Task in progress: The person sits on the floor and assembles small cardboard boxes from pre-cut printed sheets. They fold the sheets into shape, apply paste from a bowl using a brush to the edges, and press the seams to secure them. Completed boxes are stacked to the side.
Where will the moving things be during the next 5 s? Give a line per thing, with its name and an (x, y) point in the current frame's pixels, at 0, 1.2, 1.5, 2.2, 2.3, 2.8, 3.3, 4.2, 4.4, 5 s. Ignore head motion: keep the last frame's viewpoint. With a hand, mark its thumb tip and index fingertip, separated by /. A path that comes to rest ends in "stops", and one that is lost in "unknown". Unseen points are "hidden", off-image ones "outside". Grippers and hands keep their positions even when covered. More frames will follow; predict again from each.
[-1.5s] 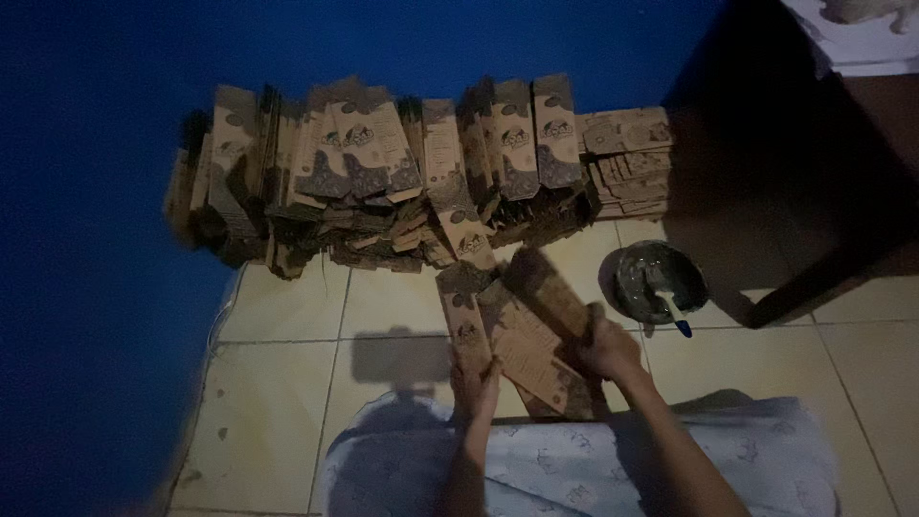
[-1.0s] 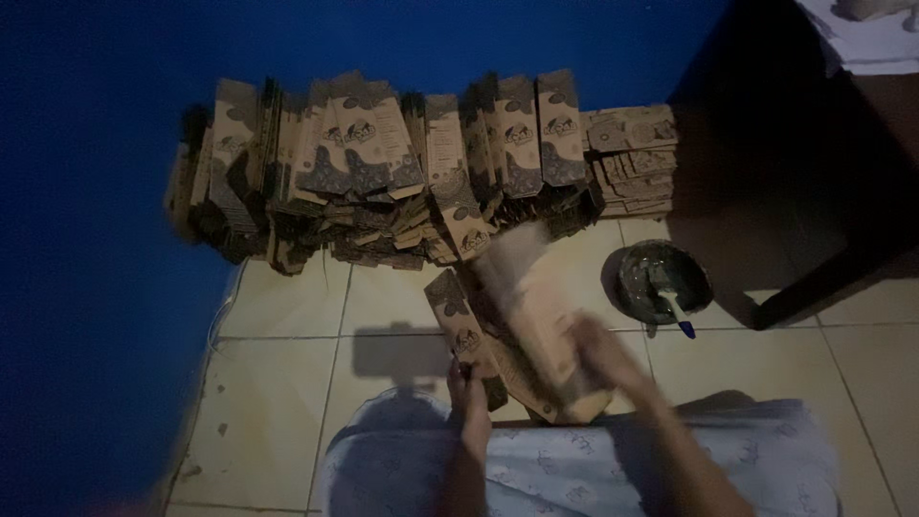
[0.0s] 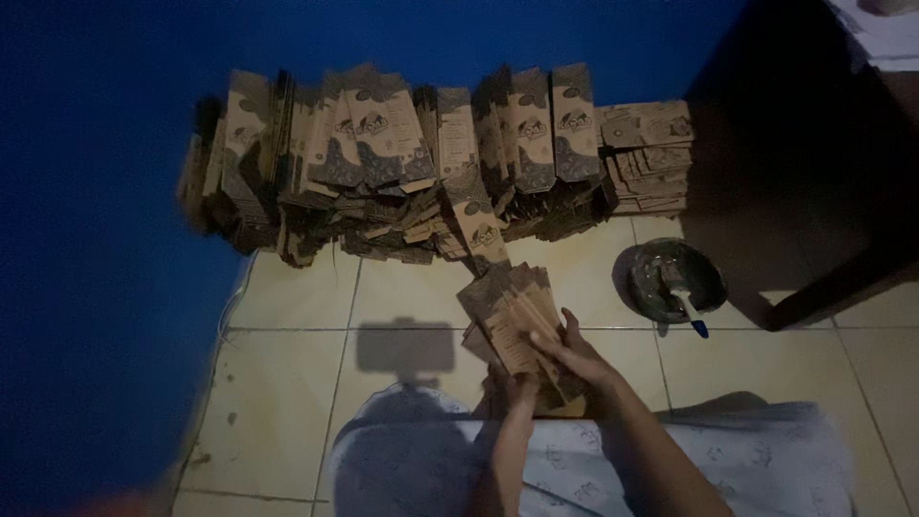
stack of printed cardboard box sheets: (523, 336) (533, 360) (532, 367) (531, 374) (529, 374) (533, 374) (536, 372) (534, 368) (538, 372) (540, 362)
left hand: (525, 368)/(510, 367) (515, 339)/(482, 298) (530, 343)/(517, 316) (532, 400)/(518, 351) (533, 404)/(516, 351) (532, 403)/(515, 350) (515, 383)/(519, 360) (494, 378)/(494, 362) (488, 381)/(490, 361) (531, 358)/(532, 329)
right hand: (535, 339)/(569, 314) (553, 394)/(547, 335) (550, 400)/(544, 335) (542, 370)/(536, 317) (539, 330)/(548, 286) (527, 368)/(526, 318) (550, 380)/(533, 352) (526, 380)/(524, 363) (542, 380)/(536, 352) (556, 354)/(556, 344)

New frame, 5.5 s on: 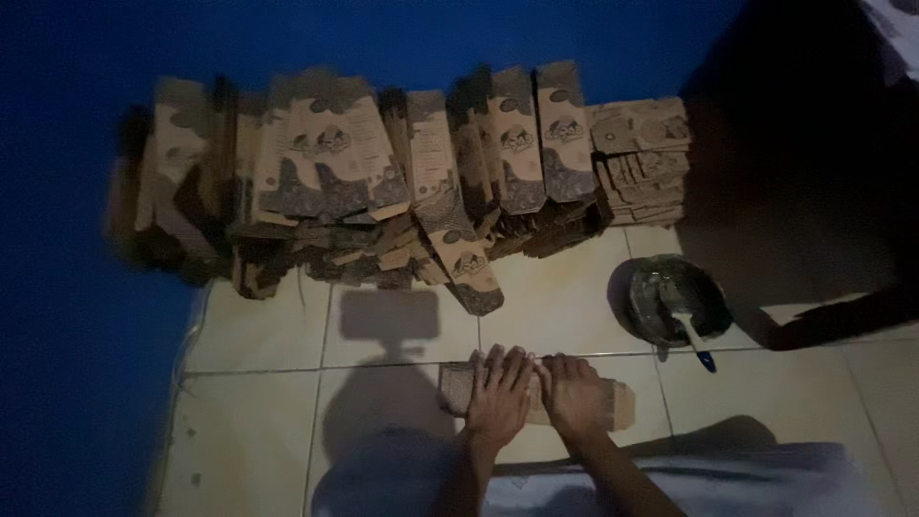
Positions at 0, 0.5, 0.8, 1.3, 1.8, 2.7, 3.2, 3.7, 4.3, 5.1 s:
stack of printed cardboard box sheets: (536, 393) (527, 397) (527, 392) (530, 406) (533, 403) (531, 390) (534, 394) (517, 395) (506, 397) (507, 397)
left hand: (529, 394)/(525, 355) (532, 385)/(525, 349) (528, 425)/(526, 356) (509, 424)/(528, 377) (488, 424)/(468, 384) (478, 406)/(439, 363) (545, 445)/(539, 369) (483, 440)/(480, 370) (467, 439)/(469, 377) (470, 436)/(470, 371)
right hand: (539, 371)/(549, 364) (535, 371)/(543, 350) (530, 421)/(537, 373) (550, 431)/(546, 375) (582, 427)/(583, 376) (601, 409)/(594, 368) (597, 387)/(604, 364) (608, 383)/(612, 363) (610, 392)/(608, 382) (605, 401)/(601, 386)

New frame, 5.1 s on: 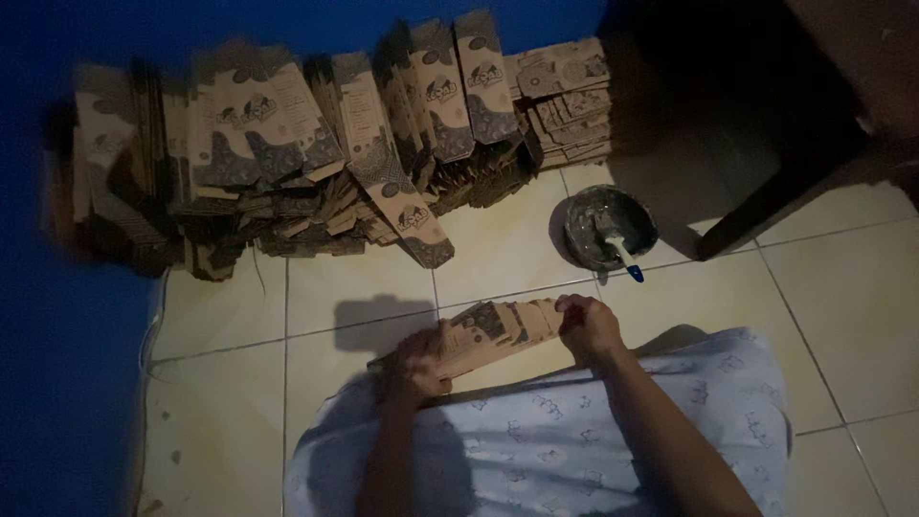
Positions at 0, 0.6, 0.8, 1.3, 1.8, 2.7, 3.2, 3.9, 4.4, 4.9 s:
stack of printed cardboard box sheets: (477, 339) (477, 338) (477, 339) (473, 339) (474, 337) (468, 338) (468, 338) (462, 339) stops
left hand: (449, 381)/(440, 321) (445, 377)/(443, 318) (446, 377)/(443, 315) (437, 377)/(436, 318) (442, 375)/(434, 318) (427, 374)/(424, 323) (430, 373)/(427, 324) (417, 355)/(414, 323) (424, 369)/(416, 323) (414, 371)/(405, 328)
right hand: (565, 328)/(560, 314) (566, 326)/(564, 313) (564, 330)/(558, 314) (562, 329)/(559, 312) (559, 335)/(551, 312) (555, 328)/(549, 313) (556, 327)/(547, 317) (546, 327)/(541, 314) (545, 334)/(532, 321) (539, 335)/(533, 319)

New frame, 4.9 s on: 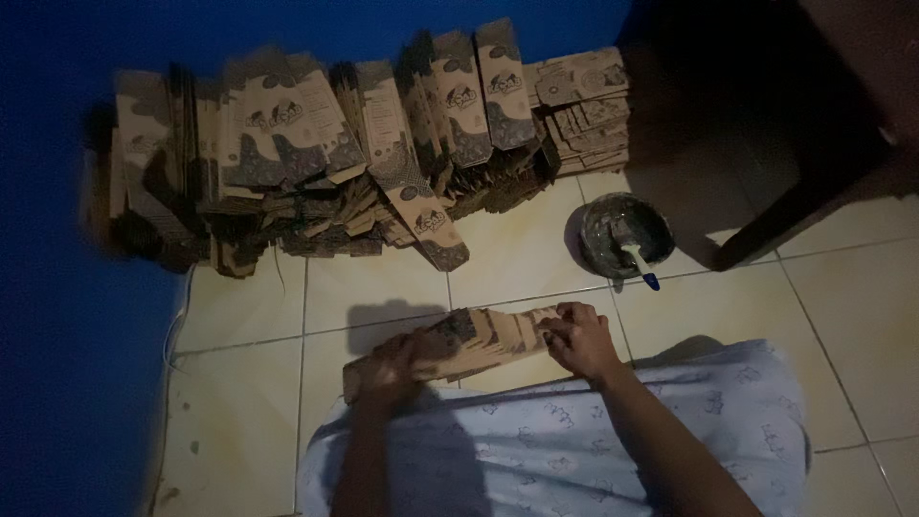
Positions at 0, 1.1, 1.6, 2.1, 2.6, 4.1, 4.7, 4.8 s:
stack of printed cardboard box sheets: (467, 345) (466, 345) (465, 344) (463, 345) (460, 344) (446, 345) stops
left hand: (425, 375)/(417, 331) (430, 377)/(416, 332) (413, 353)/(412, 331) (413, 364)/(408, 335) (404, 364)/(409, 332) (389, 372)/(374, 344) (390, 362)/(387, 340) (390, 360)/(386, 340)
right hand: (550, 342)/(544, 326) (544, 346)/(540, 325) (546, 347)/(530, 332) (535, 347)/(529, 330) (537, 351)/(521, 333) (528, 349)/(523, 331) stops

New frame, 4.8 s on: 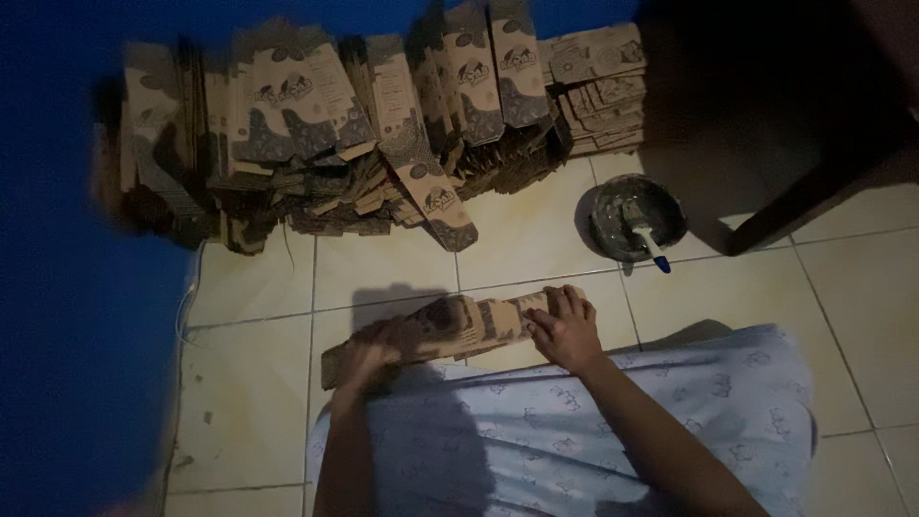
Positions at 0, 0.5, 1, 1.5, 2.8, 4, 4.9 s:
stack of printed cardboard box sheets: (454, 329) (453, 328) (455, 327) (459, 325) (458, 325) (469, 327) (517, 321)
left hand: (395, 341)/(391, 321) (400, 347)/(400, 316) (406, 356)/(402, 317) (406, 344)/(404, 317) (413, 355)/(398, 314) (447, 361)/(438, 314) (513, 358)/(500, 301)
right hand: (533, 331)/(528, 313) (530, 331)/(526, 310) (527, 332)/(523, 314) (523, 334)/(519, 315) (518, 338)/(513, 317) (523, 342)/(508, 323) (573, 344)/(560, 326)

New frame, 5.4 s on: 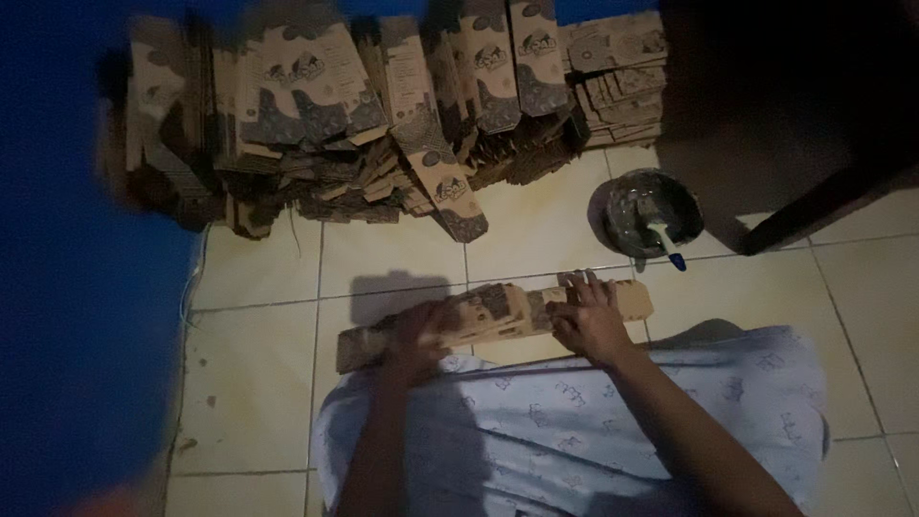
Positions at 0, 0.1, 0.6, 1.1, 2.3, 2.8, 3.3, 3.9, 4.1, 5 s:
left hand: (454, 352)/(442, 299) (449, 349)/(433, 298) (488, 349)/(486, 295) (491, 348)/(491, 295) (487, 346)/(486, 290) (486, 346)/(488, 295) (489, 348)/(488, 291) (483, 347)/(477, 288) (459, 360)/(463, 305) (430, 342)/(428, 303)
right hand: (556, 326)/(548, 308) (557, 327)/(547, 306) (561, 329)/(556, 310) (564, 326)/(560, 310) (647, 304)/(647, 302) (644, 303)/(649, 288) (556, 315)/(568, 298) (547, 330)/(553, 309) (545, 327)/(546, 315) (551, 325)/(546, 315)

